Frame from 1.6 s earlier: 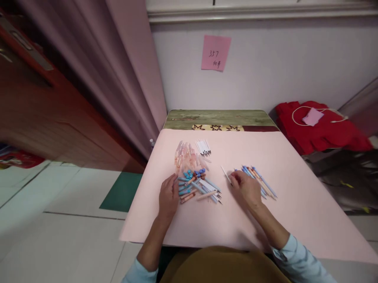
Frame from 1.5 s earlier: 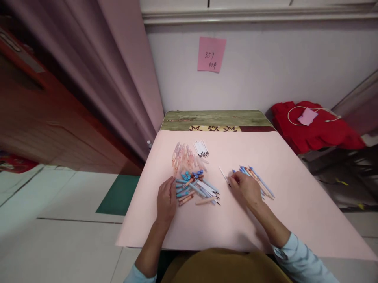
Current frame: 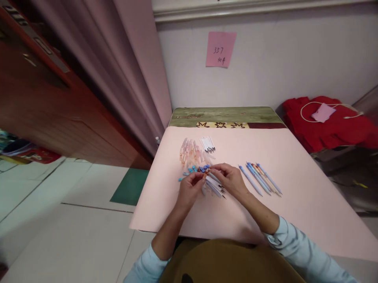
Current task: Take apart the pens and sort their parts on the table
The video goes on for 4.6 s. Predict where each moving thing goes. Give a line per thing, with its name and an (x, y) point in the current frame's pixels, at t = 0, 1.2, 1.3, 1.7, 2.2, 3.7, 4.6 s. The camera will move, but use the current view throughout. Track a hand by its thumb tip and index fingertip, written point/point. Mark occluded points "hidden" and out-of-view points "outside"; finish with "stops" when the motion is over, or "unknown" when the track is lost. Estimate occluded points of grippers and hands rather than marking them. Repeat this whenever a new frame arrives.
peach pen barrel: (217, 171) (218, 171) (218, 171) (219, 172) (230, 162) stops
left hand: (207, 180)/(206, 179) (213, 177)/(211, 176) (213, 177)/(210, 175) (210, 182)/(209, 178) (213, 181)/(212, 179) (196, 185)/(195, 178) (188, 186)/(188, 180)
right hand: (212, 172)/(210, 171) (211, 169)/(214, 169) (211, 170)/(213, 168) (210, 172)/(213, 172) (211, 175)/(213, 170) (220, 172)/(217, 167) (248, 172)/(247, 173)

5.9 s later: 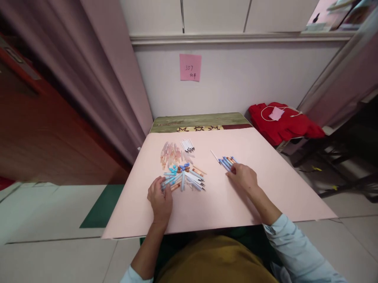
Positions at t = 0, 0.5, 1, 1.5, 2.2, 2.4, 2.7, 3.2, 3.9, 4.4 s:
blue pen: (226, 167) (202, 176) (191, 179) (188, 182) (184, 178) (185, 169) (178, 169) (193, 174) (184, 173) hidden
left hand: (168, 185)/(166, 179) (190, 173)/(188, 170) (190, 174)/(192, 170) (188, 174)/(188, 173) (184, 169)/(183, 170) (185, 164)/(183, 166) (180, 164)/(179, 166) (173, 165)/(170, 165) (172, 168)/(168, 164) (176, 176)/(176, 175)
right hand: (230, 173)/(232, 173) (207, 172)/(208, 177) (195, 178)/(196, 185) (190, 182)/(193, 189) (192, 174)/(190, 184) (188, 174)/(194, 176) (192, 170)/(193, 179) (204, 174)/(203, 177) (190, 174)/(189, 174) (204, 161)/(203, 163)

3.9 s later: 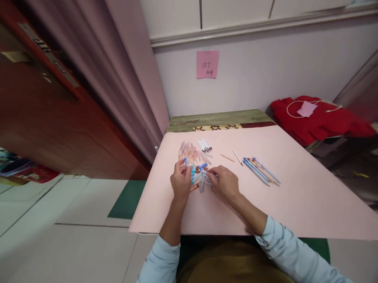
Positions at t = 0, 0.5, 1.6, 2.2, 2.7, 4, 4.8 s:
white ink refill: (237, 157) (237, 157) (220, 162) hidden hidden hidden hidden
peach pen barrel: (227, 158) (227, 158) (219, 164) hidden hidden hidden hidden
light blue pen: (256, 172) (256, 172) (256, 172) (256, 172) (258, 168) (212, 173) (213, 175)
left hand: (192, 167)/(188, 162) (195, 174)/(195, 173) (172, 174)/(177, 170) (173, 172)/(179, 168) (169, 173)/(174, 170) (212, 171)/(211, 169) (209, 168)/(207, 168)
right hand: (209, 173)/(209, 173) (224, 161)/(223, 162) (222, 167)/(225, 168) (243, 164)/(245, 169) (259, 176)/(261, 177) (214, 176)/(214, 188) (217, 171)/(214, 184)

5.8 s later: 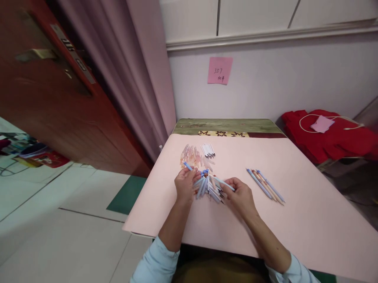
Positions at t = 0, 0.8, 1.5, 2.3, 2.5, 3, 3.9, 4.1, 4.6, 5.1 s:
lavender blue pen: (259, 183) (259, 183) (259, 183) (256, 177) (254, 177) (216, 196) (204, 192) (206, 191) (207, 182) (225, 188)
left hand: (197, 169)/(194, 169) (200, 186)/(200, 183) (194, 174)/(192, 176) (199, 177)/(196, 175) (192, 176)/(190, 174) (215, 185)/(215, 180) (204, 182)/(202, 179) (202, 180)/(201, 179) (207, 175)/(205, 176) (199, 171)/(196, 172)
right hand: (220, 185)/(224, 188) (220, 185)/(222, 193) (230, 187)/(229, 190) (262, 184)/(264, 185) (263, 187)/(263, 188) (216, 197)/(218, 202) (208, 191)/(208, 201) (212, 186)/(209, 201) (214, 184)/(215, 195) (221, 187)/(225, 190)

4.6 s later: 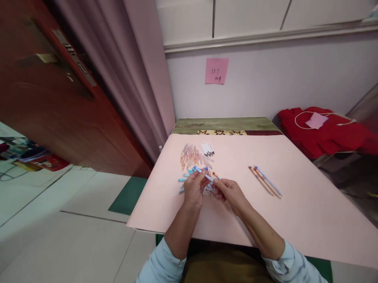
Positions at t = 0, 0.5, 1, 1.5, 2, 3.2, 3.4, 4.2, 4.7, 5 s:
lavender blue pen: (207, 177) (224, 182) (223, 179) (238, 197) (238, 200) (211, 201) (210, 200) (214, 202) stops
peach pen: (261, 181) (261, 181) (261, 181) (261, 181) (261, 181) (261, 181) (261, 181) (250, 172) (216, 185) (214, 182)
left hand: (207, 171)/(205, 172) (199, 168)/(196, 169) (202, 176)/(200, 173) (195, 174)/(190, 168) (193, 185)/(192, 182) (192, 203)/(195, 195) (191, 201)/(194, 198) (189, 183)/(188, 183) (215, 177)/(215, 174) (215, 177)/(214, 175)
right hand: (213, 179)/(215, 190) (221, 182)/(225, 185) (224, 180)/(223, 179) (238, 199)/(239, 200) (238, 202)/(239, 202) (216, 202)/(215, 198) (212, 204)/(210, 202) (255, 182)/(258, 185) (222, 182)/(219, 194) (219, 181)/(218, 194)

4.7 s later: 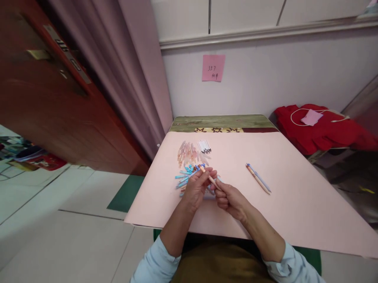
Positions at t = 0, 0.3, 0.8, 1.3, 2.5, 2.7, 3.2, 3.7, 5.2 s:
peach pen: (258, 179) (258, 179) (258, 179) (258, 179) (258, 179) (258, 179) (258, 179) (258, 179) (207, 178)
left hand: (209, 172)/(210, 170) (209, 173)/(208, 171) (208, 171)/(206, 170) (210, 171)/(196, 160) (207, 183)/(206, 180) (208, 184)/(205, 180) (196, 170)/(196, 174) (202, 169)/(199, 171) (207, 174)/(208, 171)
right hand: (217, 178)/(214, 189) (214, 176)/(213, 189) (213, 180)/(216, 189) (213, 182)/(216, 187) (219, 180)/(224, 188) (219, 180)/(224, 188) (214, 183)/(215, 193) (211, 178)/(212, 182) (212, 181)/(209, 190)

